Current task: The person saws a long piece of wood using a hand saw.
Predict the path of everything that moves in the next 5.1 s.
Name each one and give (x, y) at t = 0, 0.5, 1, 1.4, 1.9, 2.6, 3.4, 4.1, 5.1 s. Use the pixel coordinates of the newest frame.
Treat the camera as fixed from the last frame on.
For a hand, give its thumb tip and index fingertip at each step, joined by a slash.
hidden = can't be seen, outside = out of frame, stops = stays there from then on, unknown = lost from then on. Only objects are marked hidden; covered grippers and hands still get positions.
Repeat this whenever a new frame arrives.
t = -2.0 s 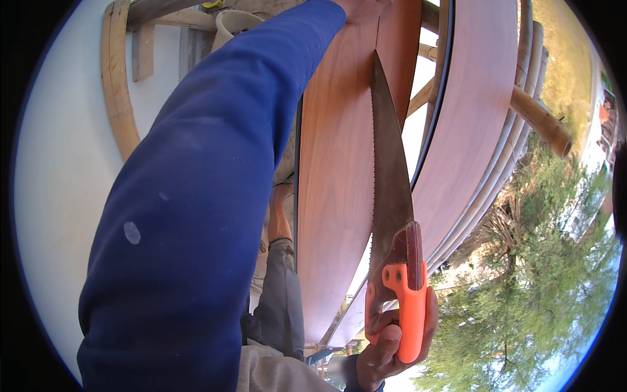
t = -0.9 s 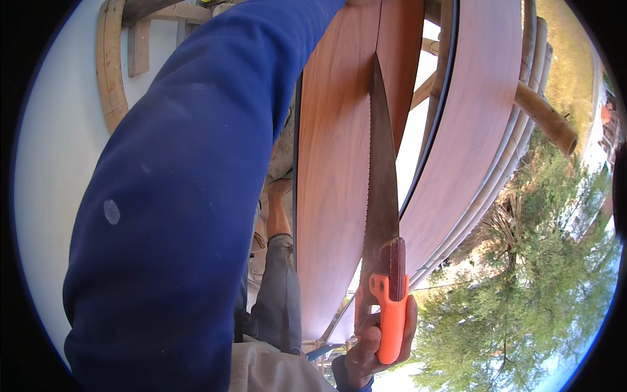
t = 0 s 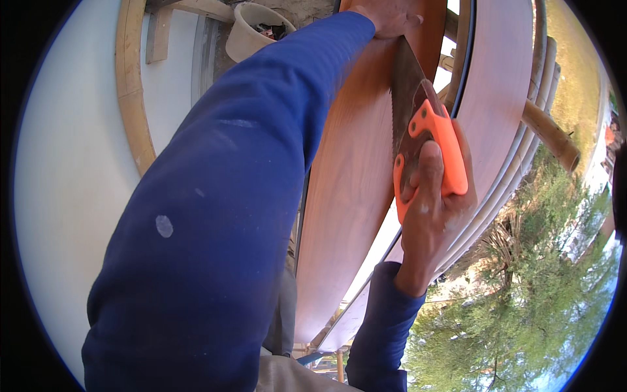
hand saw with orange handle: (414, 116) (400, 164) (410, 111) (412, 181) (401, 143) (415, 165) (416, 99) (396, 202) (407, 217)
right hand: (431, 147)/(443, 132) (391, 241)/(428, 219) (429, 116)/(429, 103) (408, 259)/(439, 230) (397, 196)/(427, 176) (417, 236)/(442, 211) (432, 93)/(431, 88) (380, 294)/(415, 272) (400, 310)/(433, 281)

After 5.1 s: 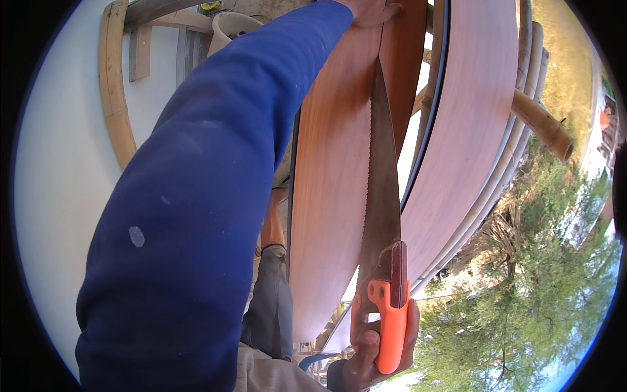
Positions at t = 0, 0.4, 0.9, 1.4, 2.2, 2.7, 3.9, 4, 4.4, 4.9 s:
hand saw with orange handle: (382, 220) (375, 124) (381, 96) (387, 101) (374, 119) (382, 108) (378, 152) (379, 144) (381, 154) (381, 165)
left hand: (397, 5)/outside (396, 7)/outside (389, 7)/outside (397, 13)/outside (393, 13)/outside (350, 61)/(308, 56) (344, 47)/(318, 53) (347, 48)/(319, 55) (343, 89)/(310, 82) (341, 87)/(310, 83)
right hand: (377, 317)/(414, 284) (373, 168)/(397, 149) (383, 126)/(404, 100) (392, 134)/(414, 113) (369, 152)/(395, 131) (393, 102)/(400, 90) (373, 195)/(398, 170) (379, 178)/(401, 155) (391, 174)/(400, 148) (389, 178)/(391, 149)

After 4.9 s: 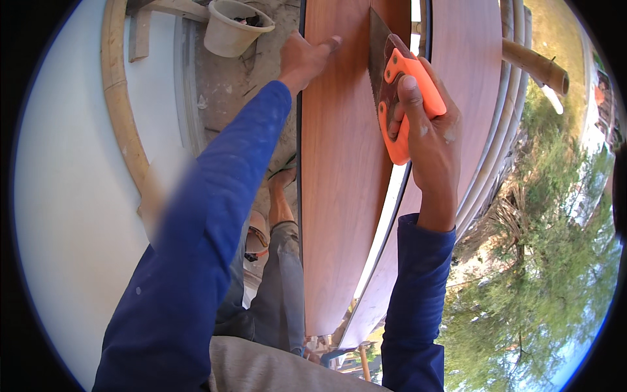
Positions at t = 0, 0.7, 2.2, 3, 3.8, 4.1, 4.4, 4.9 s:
hand saw with orange handle: (391, 73) (409, 130) (404, 189) (408, 188) (381, 85) (392, 118) (401, 198) (381, 133)
left hand: (339, 39)/(309, 42) (335, 25)/(327, 32) (336, 35)/(306, 39) (335, 34)/(305, 39) (336, 50)/(303, 51) (340, 50)/(307, 48) (342, 45)/(308, 43) (334, 43)/(302, 42)
right hand: (402, 74)/(398, 64) (395, 70)/(397, 93) (428, 291)/(448, 242) (427, 296)/(439, 245) (385, 89)/(397, 76) (401, 133)/(420, 109) (412, 287)/(436, 248) (390, 168)/(405, 147)

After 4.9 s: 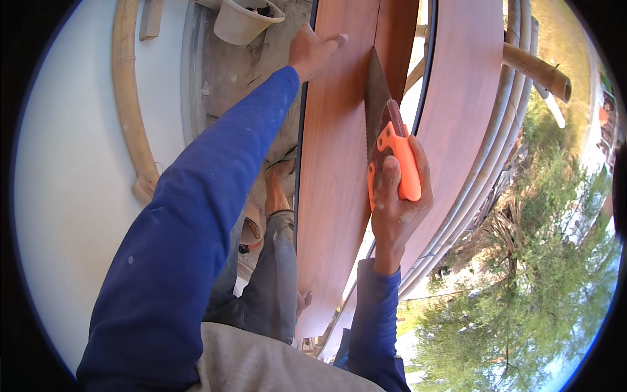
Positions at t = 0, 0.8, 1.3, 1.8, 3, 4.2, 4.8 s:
hand saw with orange handle: (383, 122) (388, 83) (397, 103) (413, 168) (398, 187) (403, 188) (390, 73)
left hand: (343, 38)/(313, 35) (340, 58)/(318, 51) (337, 59)/(311, 50) (344, 51)/(317, 43) (347, 39)/(316, 33) (346, 53)/(310, 43) (345, 47)/(314, 43)
right hand: (390, 157)/(405, 139) (393, 62)/(403, 60) (404, 139)/(426, 114) (421, 256)/(452, 225) (392, 267)/(424, 242) (399, 286)/(435, 259) (396, 75)/(403, 61)

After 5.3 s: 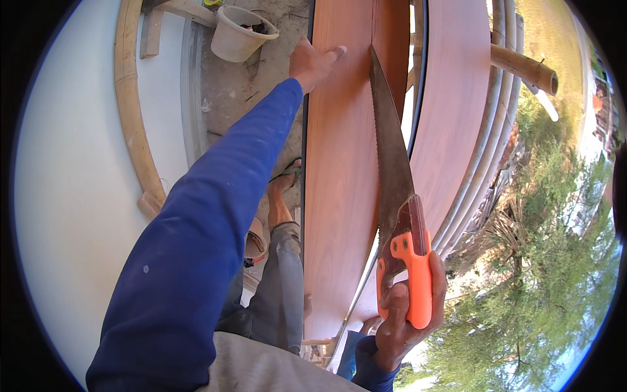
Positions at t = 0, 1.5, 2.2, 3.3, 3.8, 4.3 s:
hand saw with orange handle: (398, 193) (389, 176) (388, 91) (383, 86) (391, 204) (371, 99)
left hand: (343, 51)/(314, 47) (341, 56)/(306, 49) (336, 67)/(308, 60) (337, 66)/(303, 59) (339, 57)/(310, 51) (333, 61)/(302, 57)
right hand: (399, 282)/(428, 253) (386, 257)/(411, 234) (390, 118)/(407, 93) (390, 82)/(391, 68) (391, 293)/(421, 263) (372, 115)/(386, 94)

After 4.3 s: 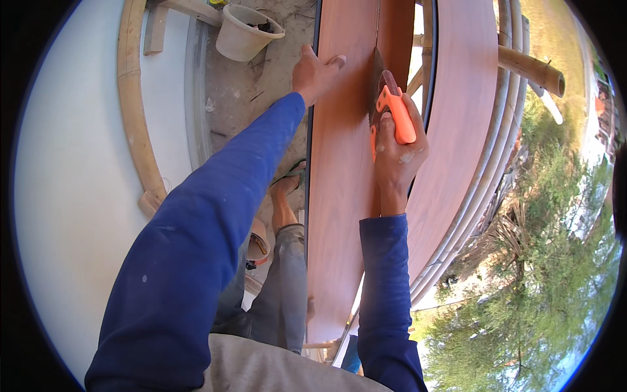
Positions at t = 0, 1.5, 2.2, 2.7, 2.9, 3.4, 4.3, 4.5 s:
hand saw with orange handle: (384, 98) (409, 201) (387, 89) (410, 197) (403, 169) (397, 66) (392, 77) (389, 80)
left hand: (344, 59)/(313, 55) (347, 79)/(317, 67) (342, 70)/(319, 61) (349, 50)/(324, 42) (351, 51)/(328, 45) (353, 88)/(317, 75) (347, 72)/(315, 59) (338, 61)/(311, 51)
right hand: (385, 114)/(400, 93) (395, 312)/(430, 281) (391, 116)/(406, 88) (406, 303)/(441, 267) (405, 252)/(428, 224) (398, 81)/(407, 60) (400, 91)/(409, 70) (390, 117)/(409, 92)

